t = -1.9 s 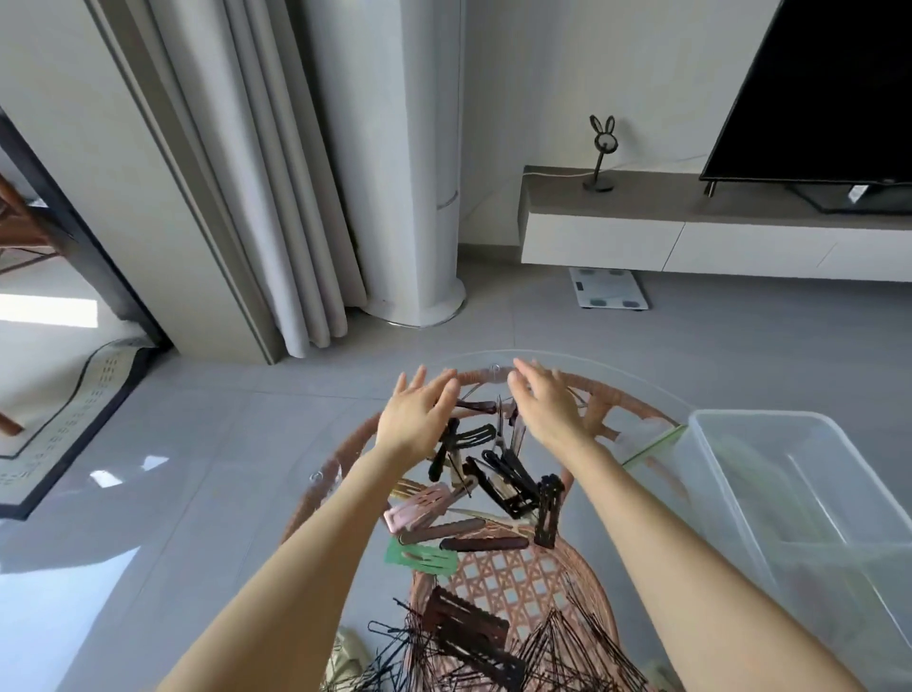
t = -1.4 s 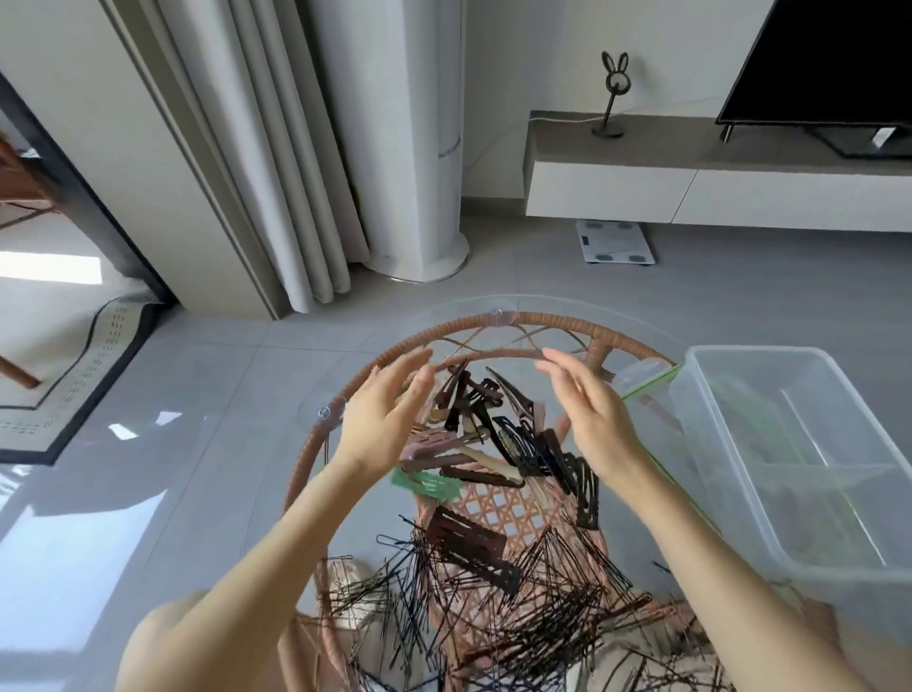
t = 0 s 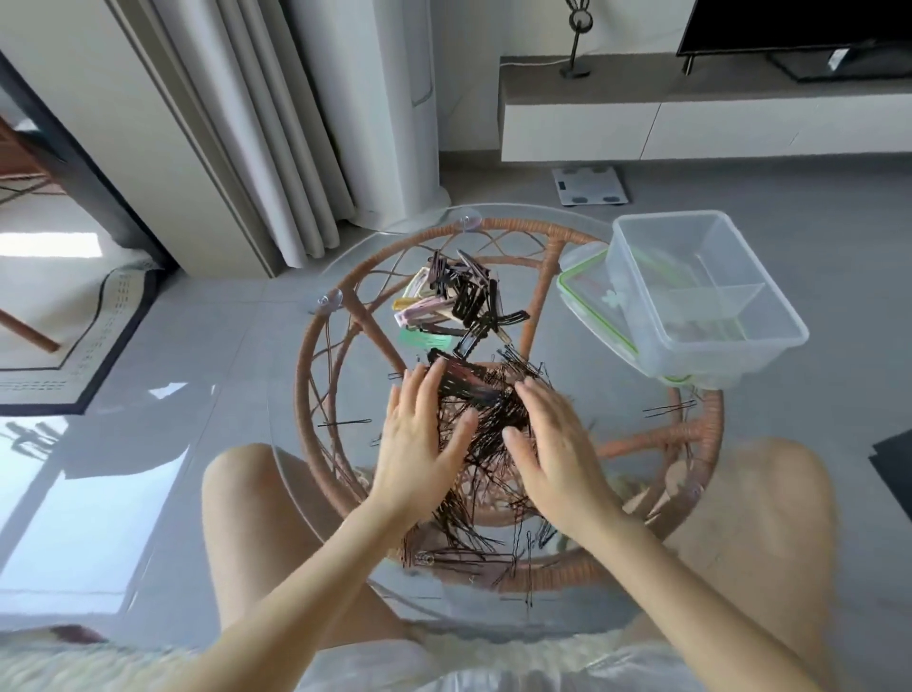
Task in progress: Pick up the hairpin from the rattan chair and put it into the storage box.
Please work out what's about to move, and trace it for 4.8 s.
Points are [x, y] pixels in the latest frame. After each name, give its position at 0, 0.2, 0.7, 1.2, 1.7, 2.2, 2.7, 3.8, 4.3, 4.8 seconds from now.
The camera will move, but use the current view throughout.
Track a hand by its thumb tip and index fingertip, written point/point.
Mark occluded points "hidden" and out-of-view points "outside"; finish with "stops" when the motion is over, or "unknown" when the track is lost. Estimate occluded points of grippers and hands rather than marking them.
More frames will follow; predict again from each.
pile of black bobby pins: [482, 449] [481, 453] [485, 433] [488, 424] [497, 421] [489, 431] [482, 431] [482, 431] [482, 431] [498, 399]
brown and black snap clips: [470, 377] [474, 378] [471, 375] [471, 375] [471, 375] [474, 380] [464, 365] [676, 237] [674, 264] [674, 264]
left hand: [475, 407]/[440, 353] [475, 383]/[446, 338] [503, 597]/[478, 449] [490, 470]/[468, 377] [461, 406]/[420, 362] [459, 376]/[455, 372] [407, 351]/[412, 334] [450, 281]/[462, 280] [482, 482]/[450, 381] [472, 429]/[475, 403]
right hand: [503, 425]/[513, 377] [503, 399]/[508, 363] [493, 595]/[531, 439] [500, 458]/[517, 378] [551, 428]/[578, 383] [501, 396]/[514, 378] [457, 379]/[489, 366] [691, 229]/[688, 220] [532, 499]/[587, 393] [513, 441]/[528, 385]

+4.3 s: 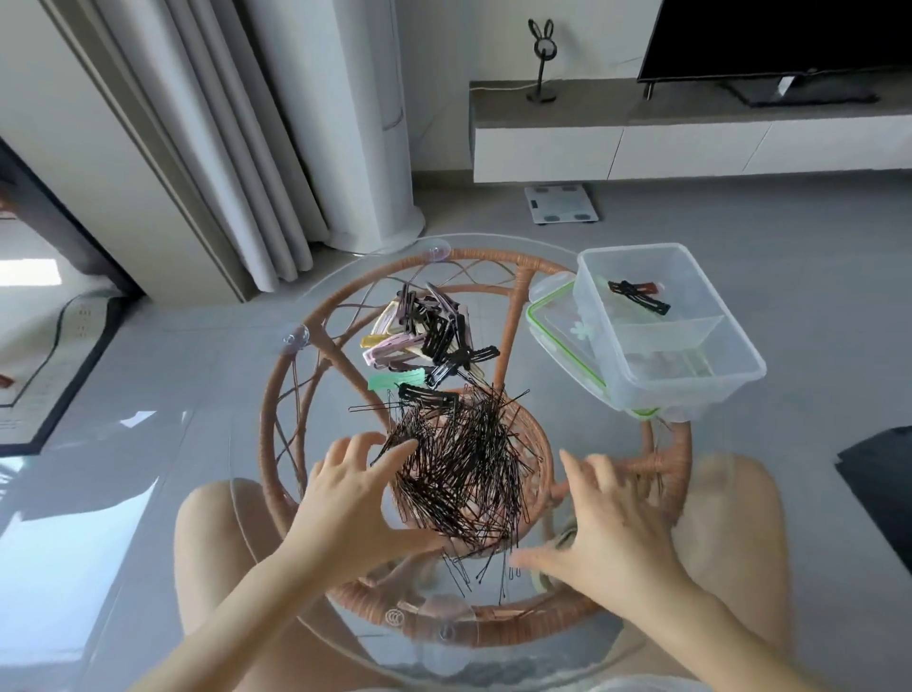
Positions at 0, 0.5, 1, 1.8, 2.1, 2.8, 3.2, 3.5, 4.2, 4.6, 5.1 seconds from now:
pile of black bobby pins: [462, 464] [469, 442] [473, 456] [473, 456] [473, 456] [473, 456] [473, 456] [473, 456] [466, 429] [487, 450] [487, 450]
left hand: [451, 539]/[419, 426] [442, 478]/[445, 449] [426, 431]/[431, 429] [481, 361]/[487, 361] [609, 310]/[614, 309] [716, 353]/[722, 354] [526, 351]/[529, 337] [477, 570]/[427, 429] [442, 475]/[446, 453] [425, 460]/[426, 461] [459, 408]/[454, 400]
right hand: [503, 555]/[557, 435] [484, 488]/[499, 428] [542, 466]/[540, 429] [683, 369]/[649, 360] [751, 332]/[723, 328] [756, 348]/[725, 332] [579, 542]/[564, 426] [478, 556]/[524, 422] [511, 455]/[507, 434] [548, 432]/[545, 417] [667, 349]/[672, 336]

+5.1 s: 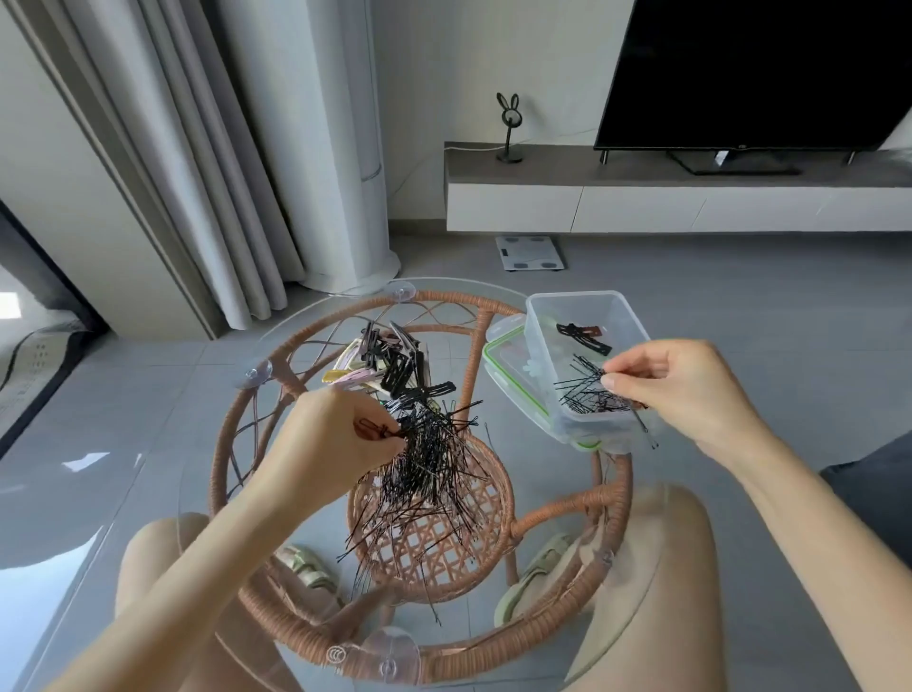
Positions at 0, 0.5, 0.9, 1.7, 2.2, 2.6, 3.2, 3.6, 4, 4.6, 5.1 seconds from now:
bunch of long hair clips: hidden hidden hidden hidden hidden hidden [392, 333] [405, 322] [501, 255] [567, 344] [569, 352]
bunch of black and beige clips: hidden hidden hidden hidden hidden [388, 350] [363, 331] [373, 338] [374, 339] [379, 335] [497, 275]
left hand: [408, 434]/[404, 427] [538, 363]/[538, 359] [620, 380]/[617, 375] [547, 349]/[562, 348] [426, 375]/[439, 369] [310, 376]/[309, 370] [380, 360]/[351, 360] [350, 359]/[351, 362] [350, 356]/[347, 359] [363, 341]/[381, 331] [472, 286]/[470, 300]
right hand: [599, 381]/[602, 369] [593, 400]/[582, 401] [688, 367]/[656, 364] [622, 399]/[624, 405] [612, 412]/[611, 420] [496, 372]/[490, 354] [376, 354]/[400, 350] [403, 323]/[406, 318] [501, 248]/[501, 238] [570, 340]/[568, 345] [616, 321]/[606, 326]

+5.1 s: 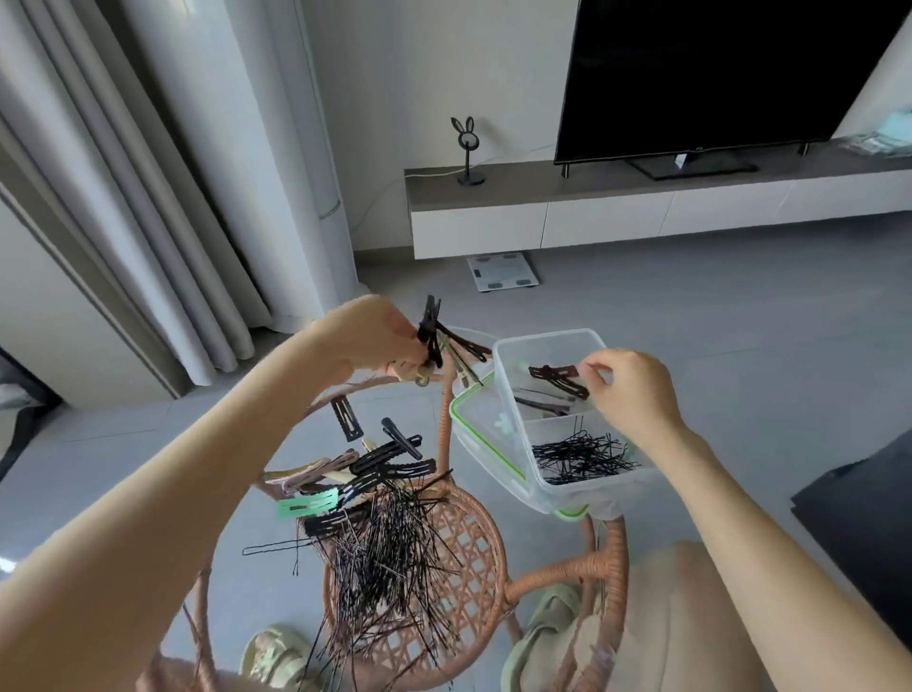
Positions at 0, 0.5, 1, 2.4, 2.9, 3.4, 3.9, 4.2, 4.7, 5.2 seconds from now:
mint green hair clip: [308, 504] [308, 504] [308, 504] [308, 504] [308, 504] [324, 495] [299, 487] [306, 468] [415, 386] [555, 398]
pink hair clip: [316, 472] [316, 472] [316, 472] [543, 364] [536, 392] stops
bunch of black and beige clips: [446, 342] [559, 383] [564, 393] [564, 393] [564, 393] [564, 393] [564, 393] hidden hidden hidden
bunch of black hair clips: [388, 457] [388, 457] [388, 457] [388, 457] [388, 457] [348, 464] [382, 412] [455, 348] [556, 375] [578, 380]
left hand: [423, 352]/[422, 368] [540, 371]/[541, 356] [347, 415]/[359, 391] [527, 366]/[532, 351] [371, 403]/[379, 387] [316, 504]/[314, 462] [297, 481]/[296, 475] [303, 460]/[302, 455] [412, 374]/[410, 370] [553, 365]/[531, 350]
right hand: [589, 368]/[579, 373] [594, 379]/[584, 388] [445, 431]/[443, 398] [631, 370]/[595, 349] [427, 457]/[430, 401] [340, 490]/[336, 444] [373, 422]/[373, 424] [449, 355]/[443, 353] [551, 378]/[555, 373] [618, 349]/[601, 345]

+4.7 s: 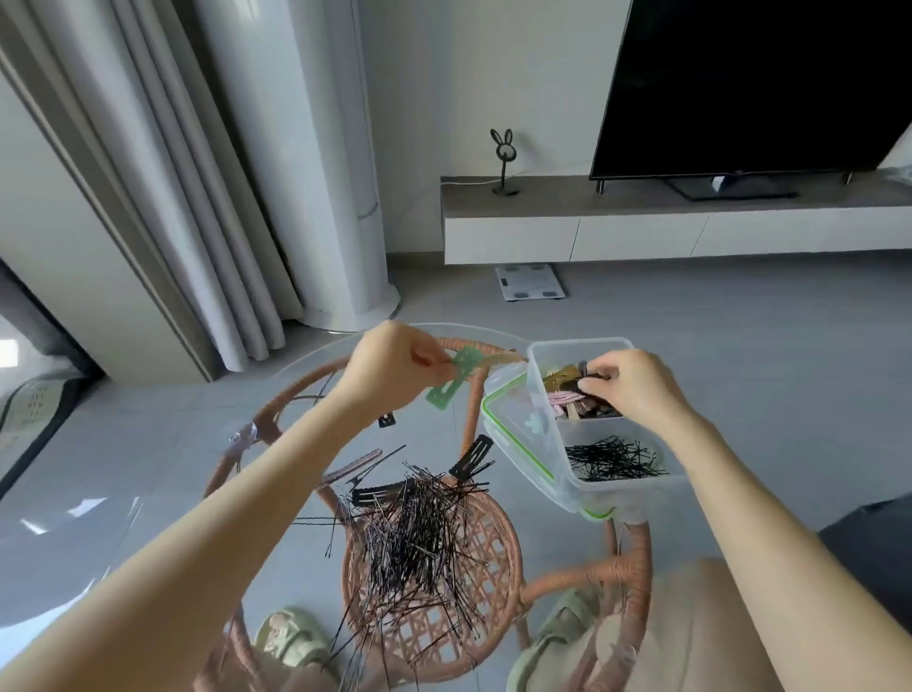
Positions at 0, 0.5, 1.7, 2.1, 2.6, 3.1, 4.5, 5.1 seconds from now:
mint green hair clip: [455, 377] [585, 403] stops
bunch of black hair clips: [587, 380] [609, 385] hidden hidden hidden hidden hidden hidden
black snap clip: [472, 458] [472, 458] [416, 437] [401, 393] [359, 394] [588, 349] hidden hidden
black snap clip: [386, 418] [386, 418] [386, 418] [386, 418] [359, 396] [586, 348] hidden hidden
pair of dark slim hair clips: hidden hidden [370, 443] [330, 442] [295, 415] [557, 336] hidden hidden
black rectangular snap clip: [380, 494] [380, 494] [380, 494] [380, 494] [380, 494] hidden [426, 436] [558, 401]
left hand: [453, 365]/[451, 362] [586, 368]/[564, 353] [373, 450]/[350, 464] [347, 423]/[328, 454] [302, 408]/[302, 411] [566, 349]/[554, 355] [378, 432]/[379, 426] [326, 465]/[316, 453]
right hand: [582, 382]/[587, 377] [652, 357]/[635, 353] [427, 455]/[410, 433] [426, 388]/[403, 383] [372, 402]/[375, 407] [589, 366]/[590, 356] [425, 433]/[419, 419] [560, 385]/[550, 391]

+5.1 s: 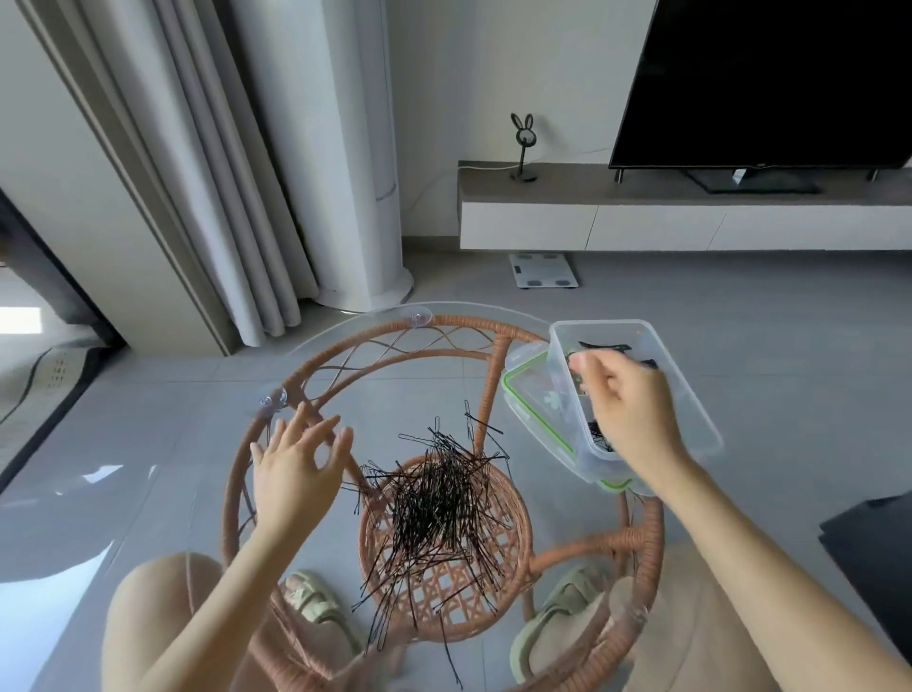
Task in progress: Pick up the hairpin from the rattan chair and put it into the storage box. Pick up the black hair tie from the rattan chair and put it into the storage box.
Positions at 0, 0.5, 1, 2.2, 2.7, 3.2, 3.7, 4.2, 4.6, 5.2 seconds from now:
pile of black bobby pins: [432, 507] [432, 519] [428, 552] [442, 522] [431, 516] [436, 523] [435, 534] stops
left hand: [354, 429]/[343, 419] [419, 417]/[421, 394] [415, 455]/[442, 460] [402, 510]/[377, 475] [417, 490]/[369, 517] [418, 499]/[393, 497] [414, 448]/[407, 439] [476, 383]/[470, 378] [618, 339]/[610, 329] [625, 439]/[623, 428]
right hand: [584, 358]/[573, 365] [435, 436]/[430, 405] [426, 636]/[428, 505] [483, 486]/[485, 465] [428, 523]/[493, 483] [455, 501]/[475, 496] [519, 411]/[528, 410] [632, 415]/[634, 406] [669, 398]/[655, 396] [685, 418]/[676, 420]

